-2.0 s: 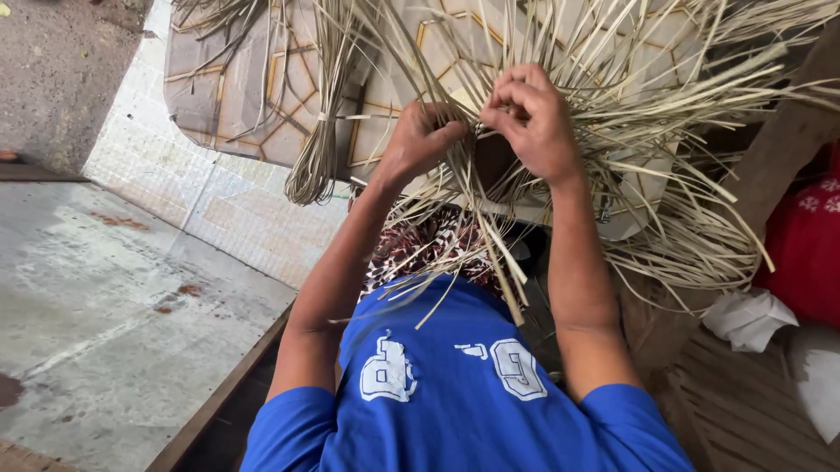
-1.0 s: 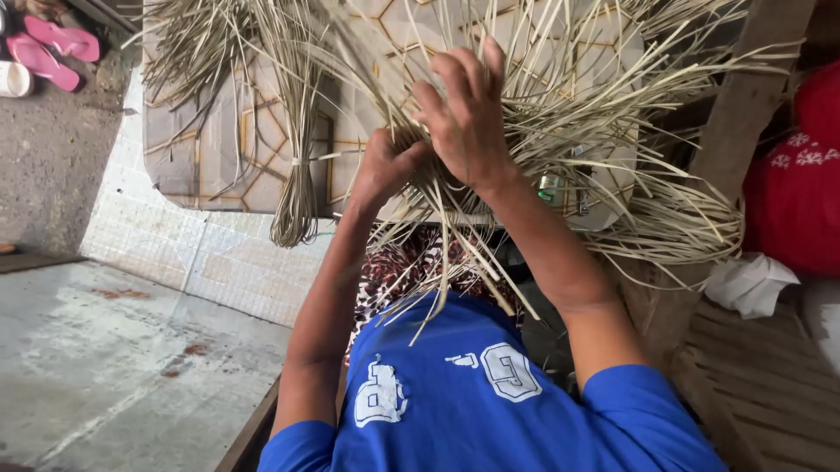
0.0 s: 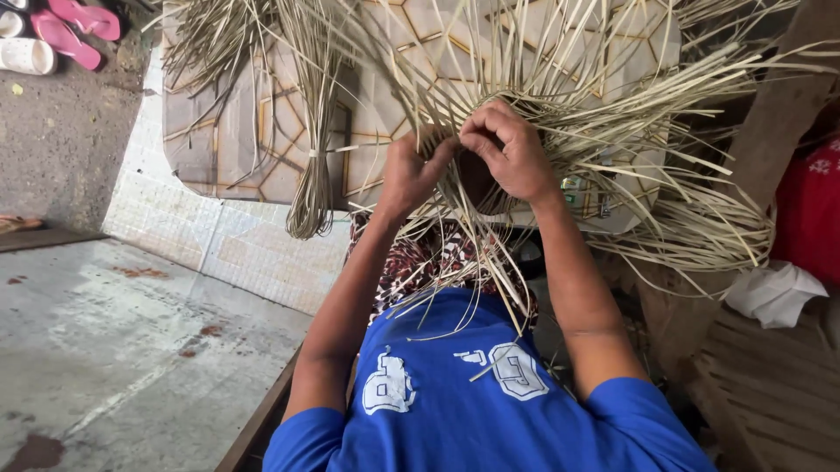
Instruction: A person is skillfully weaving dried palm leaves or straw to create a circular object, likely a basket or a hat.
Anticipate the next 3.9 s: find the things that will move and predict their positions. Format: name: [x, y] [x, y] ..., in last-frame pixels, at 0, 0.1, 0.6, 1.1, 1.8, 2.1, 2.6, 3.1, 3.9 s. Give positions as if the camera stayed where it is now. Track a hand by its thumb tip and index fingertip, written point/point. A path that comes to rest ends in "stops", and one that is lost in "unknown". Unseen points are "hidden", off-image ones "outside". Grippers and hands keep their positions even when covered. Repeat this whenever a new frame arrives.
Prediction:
left hand: [457, 145]/[454, 143] [455, 147]/[451, 153] [462, 136]/[452, 135] [461, 138]/[450, 132] [399, 165]/[405, 163] [396, 168]/[400, 165] [394, 171]/[400, 166] [408, 173]/[408, 177] [416, 176]/[412, 177]
right hand: [459, 135]/[459, 134] [457, 136]/[458, 128] [461, 148]/[460, 142] [448, 167]/[444, 165] [421, 210]/[398, 206] [453, 184]/[456, 132] [457, 116]/[445, 95] [398, 162]/[428, 157] [413, 169]/[419, 166]

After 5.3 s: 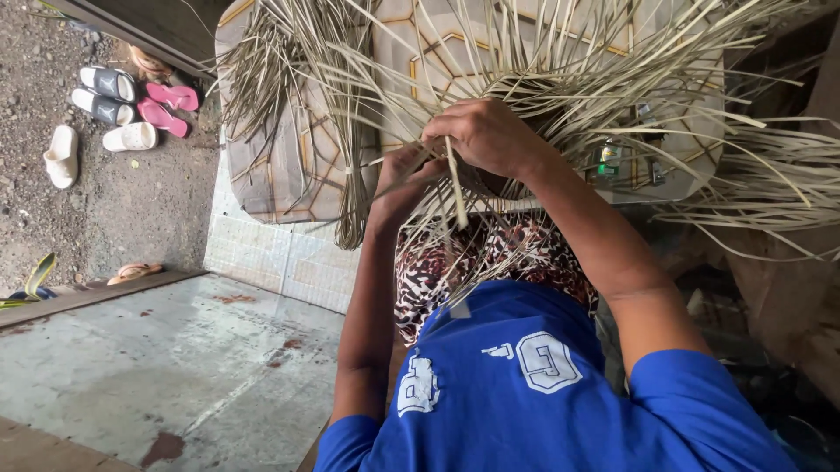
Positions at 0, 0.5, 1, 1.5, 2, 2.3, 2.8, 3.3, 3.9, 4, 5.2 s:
partly woven straw basket: [514, 135] [510, 134] [505, 132] [507, 135] [509, 137] [510, 138] [505, 136] [497, 140] [504, 135] [505, 130] [521, 143]
left hand: [447, 160]/[441, 170] [443, 163]/[451, 161] [439, 153]/[445, 169] [442, 154]/[446, 163] [447, 153]/[448, 157] [453, 151]/[457, 149] [454, 141]/[448, 153] [450, 141]/[456, 143] [459, 129]/[449, 139] [449, 126]/[433, 133] [477, 146]/[472, 152]
right hand: [440, 135]/[434, 140] [441, 137]/[447, 135] [456, 143]/[455, 144] [450, 143]/[462, 139] [453, 137]/[462, 132] [458, 129]/[456, 127] [463, 143]/[463, 141] [453, 112]/[460, 122] [485, 125]/[475, 114] [494, 127]/[478, 109] [451, 40]/[441, 41]

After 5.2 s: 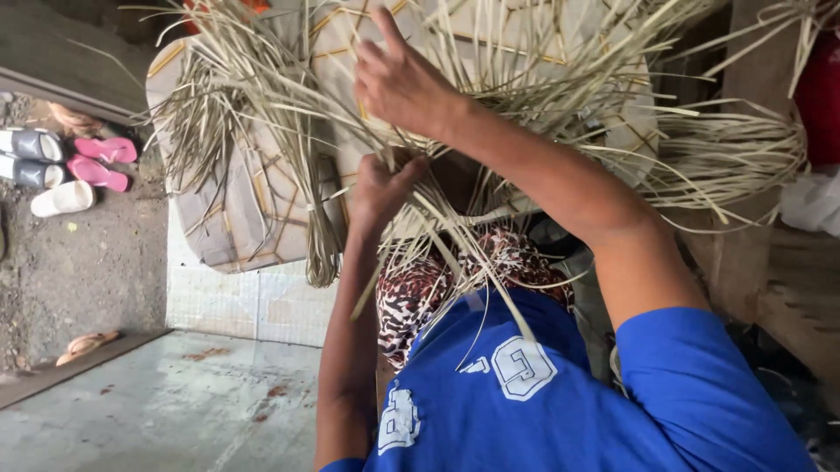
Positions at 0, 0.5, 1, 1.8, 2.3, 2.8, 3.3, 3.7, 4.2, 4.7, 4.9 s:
partly woven straw basket: [466, 157] [449, 140] [428, 134] [454, 158] [446, 156] [446, 160] [442, 162] [448, 160] [443, 158] stops
left hand: [424, 166]/[420, 172] [414, 148]/[414, 147] [394, 148]/[395, 142] [369, 202]/[370, 206] [362, 186]/[370, 204] [364, 196]/[374, 204] [362, 199]/[371, 194] [371, 193]/[377, 194] stops
right hand: [382, 68]/[372, 71] [410, 130]/[421, 140] [390, 144]/[389, 134] [334, 283]/[334, 283] [403, 164]/[410, 174] [467, 164]/[509, 165] [444, 148]/[483, 159] [459, 146]/[475, 167] [456, 141]/[476, 172] stops

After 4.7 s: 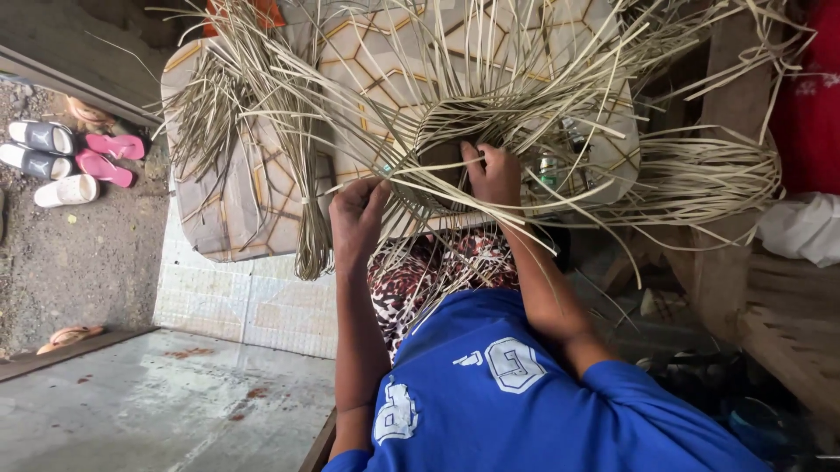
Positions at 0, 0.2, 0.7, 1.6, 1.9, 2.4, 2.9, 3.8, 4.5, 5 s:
left hand: [387, 184]/[392, 188] [386, 184]/[391, 189] [388, 181]/[392, 189] [389, 184]/[392, 192] [388, 185]/[394, 192] [389, 184]/[393, 194] [386, 194]/[392, 197] [398, 215]/[406, 221] [396, 209]/[404, 216] [401, 206]/[407, 212]
right hand: [466, 146]/[482, 177] [468, 143]/[482, 176] [467, 145]/[481, 175] [464, 149]/[481, 177] [465, 148]/[479, 177] [466, 151]/[477, 165] [465, 147]/[482, 172] [465, 151]/[481, 168] [463, 151]/[479, 165] [476, 139]/[432, 92]

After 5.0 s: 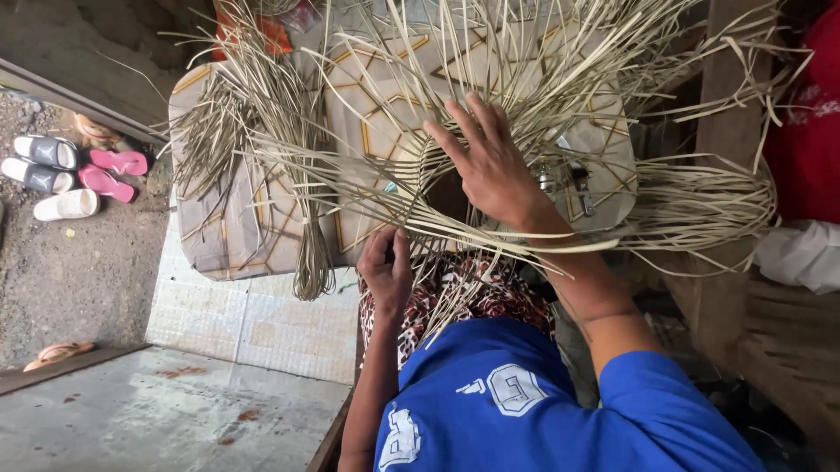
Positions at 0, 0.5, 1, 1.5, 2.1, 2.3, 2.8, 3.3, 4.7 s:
partly woven straw basket: [459, 170] [458, 175] [458, 176] [458, 175] [449, 172] [445, 176] [444, 177] [455, 175] [439, 182]
left hand: [401, 229]/[407, 236] [399, 230]/[404, 231] [398, 229]/[403, 231] [397, 231]/[400, 231] [388, 231]/[396, 227] [387, 230]/[394, 227] [390, 228]/[395, 223] [395, 227]/[400, 228] [390, 231]/[392, 227]
right hand: [474, 164]/[431, 121] [505, 133]/[481, 115] outside/[817, 113] [430, 148]/[414, 142] [459, 107]/[462, 71] [446, 170]/[431, 144] [421, 196]/[402, 193] [398, 209]/[398, 213] [398, 226]/[396, 217]

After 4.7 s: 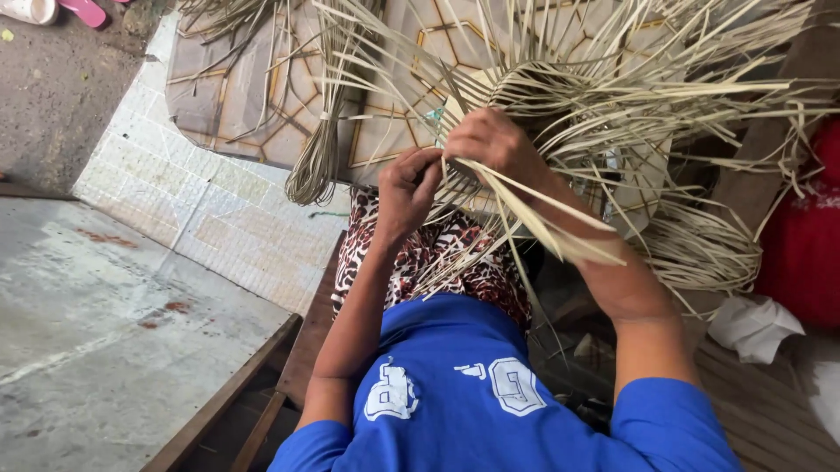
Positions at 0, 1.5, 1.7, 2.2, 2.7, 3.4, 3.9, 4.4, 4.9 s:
left hand: [443, 163]/[447, 160] [461, 161]/[464, 162] [454, 162]/[456, 157] [452, 158]/[453, 153] [461, 153]/[462, 158] [463, 151]/[464, 146] [479, 143]/[476, 141] [470, 143]/[475, 145] [475, 129]/[474, 138]
right hand: [449, 162]/[448, 153] [456, 151]/[454, 153] [460, 139]/[448, 143] [454, 138]/[453, 135] [487, 154]/[467, 159] [474, 129]/[467, 132] [480, 140]/[482, 125] [476, 102]/[478, 106] [502, 138]/[492, 136]

